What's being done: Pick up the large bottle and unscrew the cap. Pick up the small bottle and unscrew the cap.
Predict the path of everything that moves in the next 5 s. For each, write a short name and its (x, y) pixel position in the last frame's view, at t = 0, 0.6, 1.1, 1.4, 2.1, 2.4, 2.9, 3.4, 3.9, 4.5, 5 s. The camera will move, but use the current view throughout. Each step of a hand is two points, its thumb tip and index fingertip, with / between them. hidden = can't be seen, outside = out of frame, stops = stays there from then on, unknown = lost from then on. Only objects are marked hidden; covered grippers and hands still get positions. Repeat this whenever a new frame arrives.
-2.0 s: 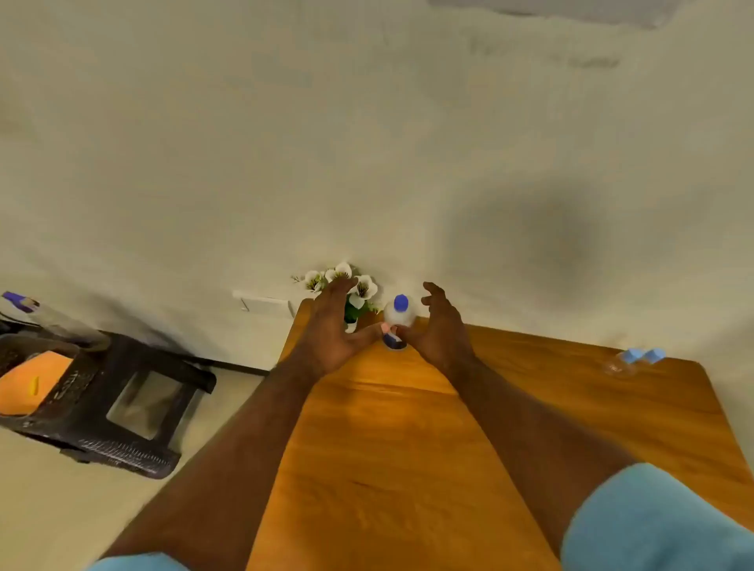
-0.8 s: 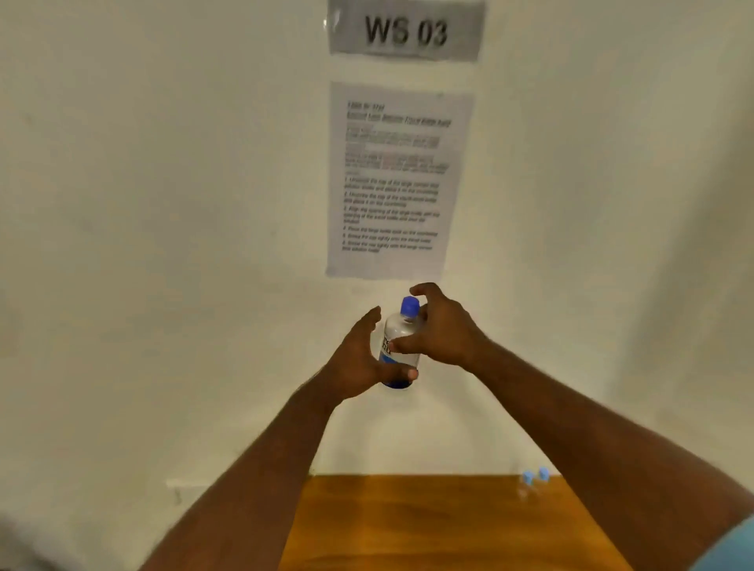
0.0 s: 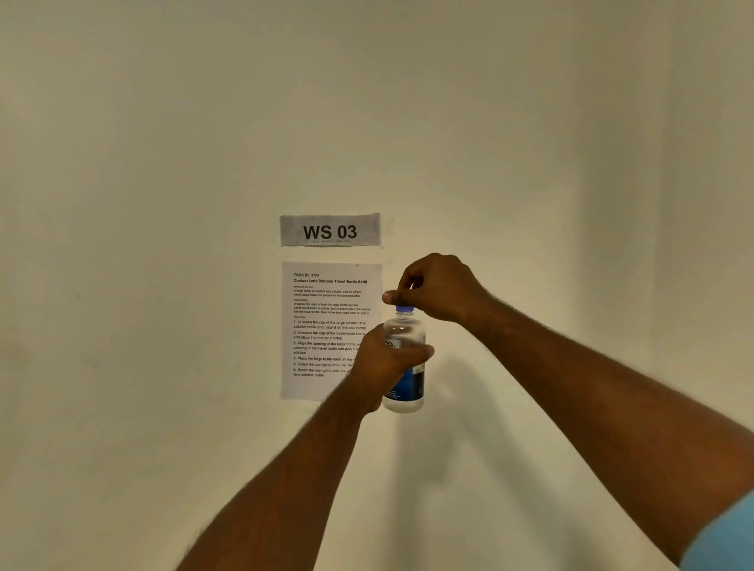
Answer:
large clear bottle with blue label: (404, 363) (405, 368) (404, 373) (401, 378) (355, 449) (312, 547) outside outside stops
dark blue cap: (404, 306) (407, 307) (407, 310) (404, 318) (409, 393) (375, 514) outside outside stops
left hand: (433, 350)/(410, 327) (436, 353)/(407, 328) (437, 359)/(411, 332) (433, 364)/(408, 335) (385, 442)/(365, 405) (341, 549)/(324, 510) outside outside outside outside outside
right hand: (382, 295)/(401, 294) (388, 293)/(401, 288) (388, 295)/(395, 293) (391, 314)/(401, 309) (404, 398)/(402, 383) (369, 525)/(369, 507) outside outside outside outside outside

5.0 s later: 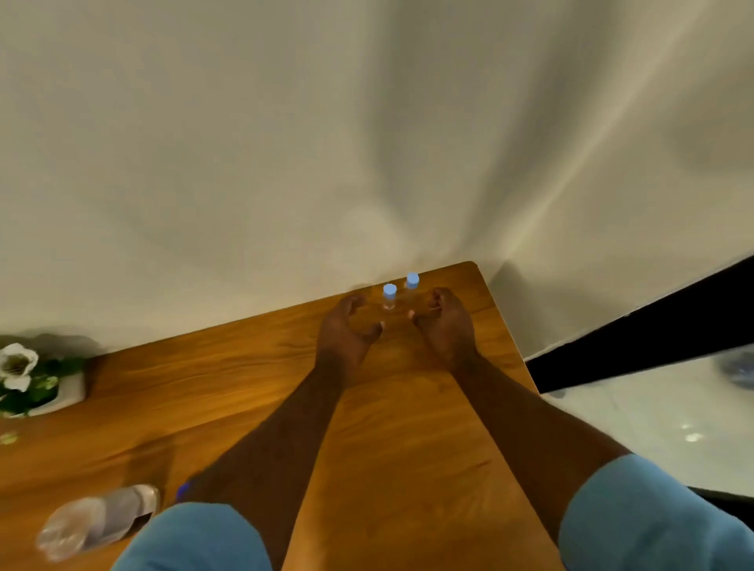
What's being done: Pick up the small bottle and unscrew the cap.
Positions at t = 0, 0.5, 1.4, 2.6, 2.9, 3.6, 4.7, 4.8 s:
small clear bottle: (389, 305) (377, 312) (280, 516) hidden hidden hidden hidden hidden
light blue cap: (390, 290) (378, 298) (274, 509) hidden hidden hidden hidden hidden
small clear bottle: (410, 295) (405, 304) (337, 491) hidden hidden hidden hidden hidden
light blue cap: (412, 280) (407, 289) (332, 485) hidden hidden hidden hidden hidden
left hand: (386, 326)/(361, 298) (388, 308)/(376, 302) (289, 516)/(270, 492) unknown
right hand: (409, 312)/(429, 293) (401, 303)/(411, 287) (326, 504)/(333, 473) unknown

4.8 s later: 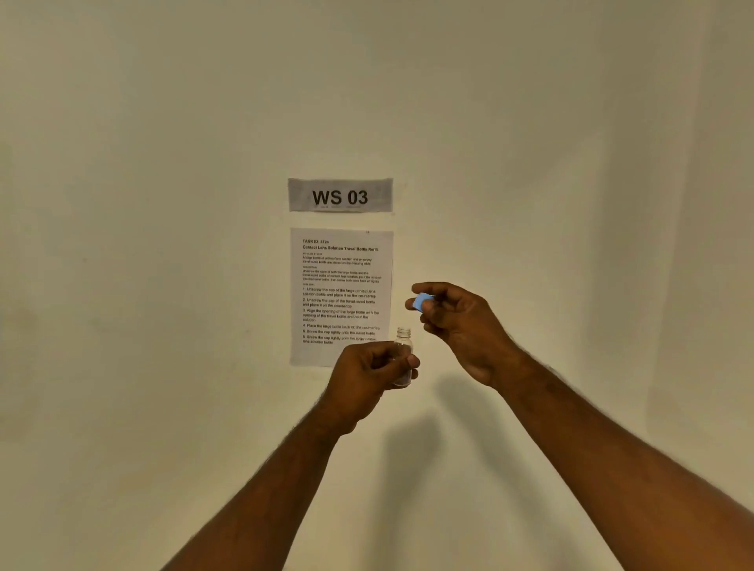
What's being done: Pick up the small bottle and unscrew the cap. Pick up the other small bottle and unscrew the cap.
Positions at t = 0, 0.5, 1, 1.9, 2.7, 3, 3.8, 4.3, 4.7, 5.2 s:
small clear bottle: (403, 358) (389, 495) outside outside stops
light blue cap: (422, 303) (423, 469) outside outside stops
small clear bottle: hidden outside outside outside outside outside (431, 393) (432, 328) (427, 323) (432, 327)
light blue cap: hidden outside outside outside outside outside (433, 365) (430, 329) (427, 294) (431, 296)
left hand: (413, 358)/(413, 361) (397, 514)/(388, 496) outside outside outside outside (442, 394)/(432, 385) (444, 322)/(437, 328) stops
right hand: (422, 302)/(415, 290) (424, 484)/(427, 466) outside outside outside outside (443, 345)/(444, 342) (425, 295)/(435, 291) (422, 283)/(421, 267) (426, 284)/(426, 266)

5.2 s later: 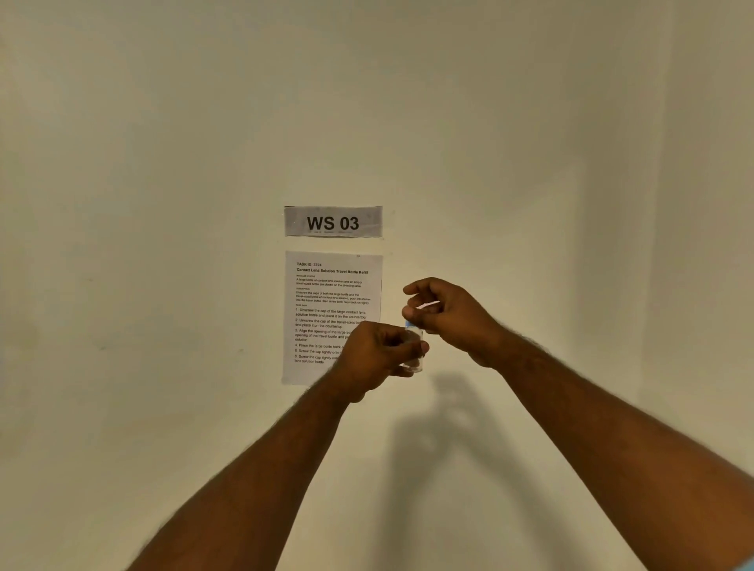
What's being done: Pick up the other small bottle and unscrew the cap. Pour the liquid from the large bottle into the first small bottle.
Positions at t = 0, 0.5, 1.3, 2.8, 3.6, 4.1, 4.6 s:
small clear bottle: (413, 351) (412, 349) (403, 440) outside hidden hidden outside
light blue cap: (411, 321) (410, 316) (430, 381) outside hidden hidden hidden
left hand: (422, 345)/(420, 348) (419, 345)/(418, 347) (414, 443)/(412, 442) outside outside outside outside
right hand: (407, 310)/(407, 293) (413, 310)/(409, 294) (431, 383)/(429, 368) outside outside outside outside

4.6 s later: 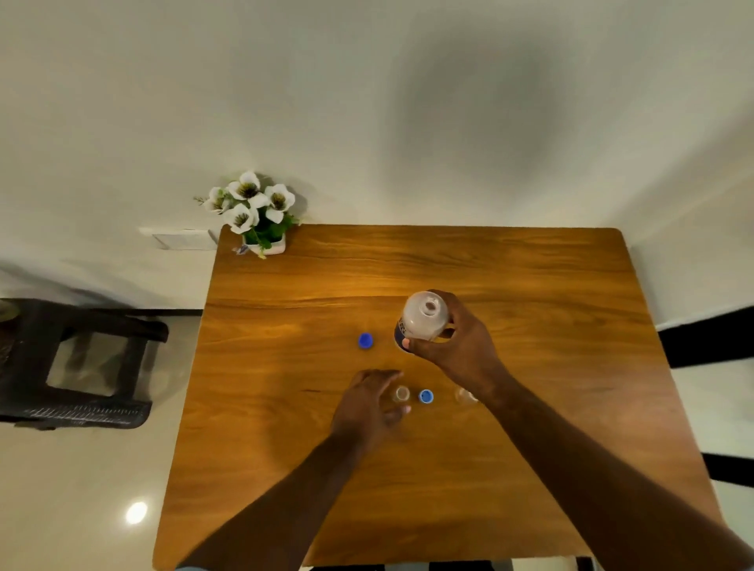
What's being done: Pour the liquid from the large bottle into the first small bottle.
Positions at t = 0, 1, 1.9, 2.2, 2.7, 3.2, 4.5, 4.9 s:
small clear bottle: (402, 394) outside hidden hidden hidden hidden hidden hidden
left hand: (410, 407)/(400, 367) outside unknown

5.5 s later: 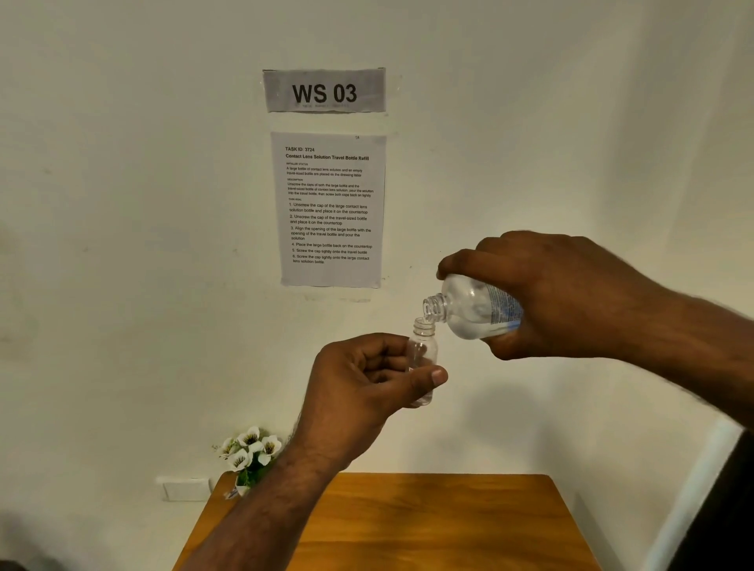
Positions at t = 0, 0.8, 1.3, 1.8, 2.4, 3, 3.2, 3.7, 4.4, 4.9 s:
large clear bottle with blue label: (478, 307) (481, 309) (479, 310) (477, 310) (474, 309) (468, 311) (467, 310) (464, 312) (465, 316) (459, 313)
right hand: (493, 341)/(443, 278) (495, 344)/(445, 281) (492, 346)/(442, 280) (491, 345)/(440, 280) (487, 343)/(437, 278) (481, 345)/(432, 281) (482, 343)/(430, 281) (477, 345)/(429, 283) (478, 349)/(431, 288) (473, 344)/(426, 286)

